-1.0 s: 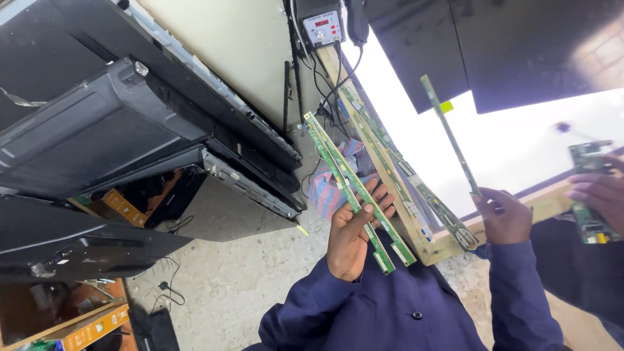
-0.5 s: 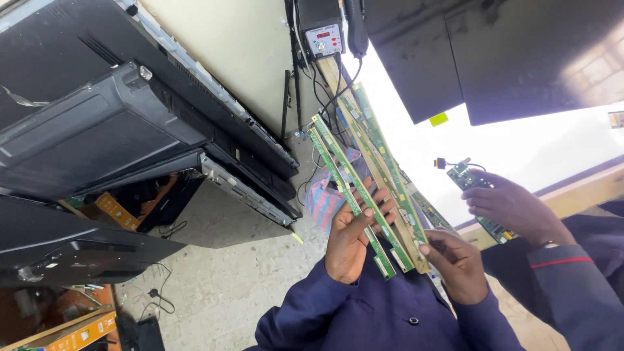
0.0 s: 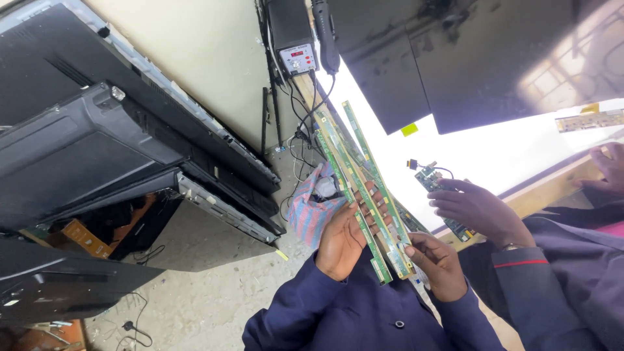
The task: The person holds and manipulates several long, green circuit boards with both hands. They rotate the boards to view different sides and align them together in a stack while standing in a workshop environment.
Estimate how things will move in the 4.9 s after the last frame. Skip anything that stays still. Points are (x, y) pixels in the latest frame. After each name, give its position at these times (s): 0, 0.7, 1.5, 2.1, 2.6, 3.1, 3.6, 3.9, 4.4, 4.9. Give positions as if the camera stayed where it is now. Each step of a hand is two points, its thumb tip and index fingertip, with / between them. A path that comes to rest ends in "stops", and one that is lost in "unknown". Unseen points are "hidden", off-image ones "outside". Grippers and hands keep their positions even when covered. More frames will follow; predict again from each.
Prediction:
long green circuit board strip: (354, 208) (362, 208) (341, 218) (338, 210) (333, 209) (332, 211) (333, 213) (334, 214) (333, 213) (315, 207)
long green circuit board strip: (364, 198) (371, 201) (351, 208) (347, 201) (341, 199) (341, 202) (343, 204) (344, 204) (344, 203) (323, 198)
long green circuit board strip with ribbon cable: (378, 180) (380, 184) (359, 201) (355, 194) (349, 193) (349, 196) (350, 197) (351, 197) (351, 196) (330, 191)
left hand: (354, 204)/(370, 185) (350, 199)/(376, 187) (327, 221)/(344, 212) (328, 203)/(350, 191) (323, 204)/(345, 191) (323, 208)/(344, 195) (321, 210)/(343, 197) (320, 212)/(341, 199) (321, 210)/(343, 197) (307, 203)/(330, 187)
right hand: (408, 251)/(405, 238) (417, 246)/(410, 239) (431, 226)/(414, 220) (419, 247)/(412, 239) (425, 237)/(421, 223) (422, 239)/(421, 222) (421, 240)/(421, 223) (422, 239)/(422, 223) (422, 239)/(421, 223) (416, 237)/(418, 219)

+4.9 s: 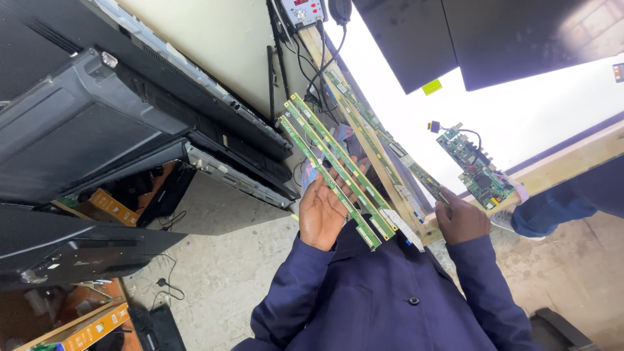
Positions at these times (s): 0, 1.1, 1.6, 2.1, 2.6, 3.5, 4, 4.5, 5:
long green circuit board strip: (329, 181) (379, 176) (409, 132) stops
long green circuit board strip: (337, 171) (444, 148) (485, 165) (387, 167) (317, 198) (323, 185) (295, 186) (277, 199) (279, 245)
long green circuit board strip with ribbon cable: (345, 163) (463, 141) (506, 162) (392, 164) (320, 192) (327, 182) (297, 183) (280, 196) (281, 242)
narrow green circuit board strip: (375, 150) hidden hidden hidden (371, 143) (321, 187) (291, 187) (274, 200) (277, 247)
bunch of thin green circuit board strips: (393, 145) (393, 145) (393, 145) (393, 145) (393, 145) (393, 145) (391, 148) (377, 155) (411, 308)
left hand: (320, 177)/(344, 158) (378, 172)/(392, 160) (398, 119)/(401, 125) (405, 169)/(422, 172) (312, 180)/(318, 183) (324, 173)/(333, 176) (290, 178)/(296, 183) (279, 190)/(281, 194) (268, 241)/(281, 241)
right hand: (438, 207)/(441, 188) (449, 200)/(447, 196) (481, 216)/(479, 213) (414, 214)/(407, 207) (395, 200)/(410, 193) (378, 222)/(378, 214) (433, 205)/(448, 196) (431, 227)/(436, 216) (426, 311)/(430, 305)

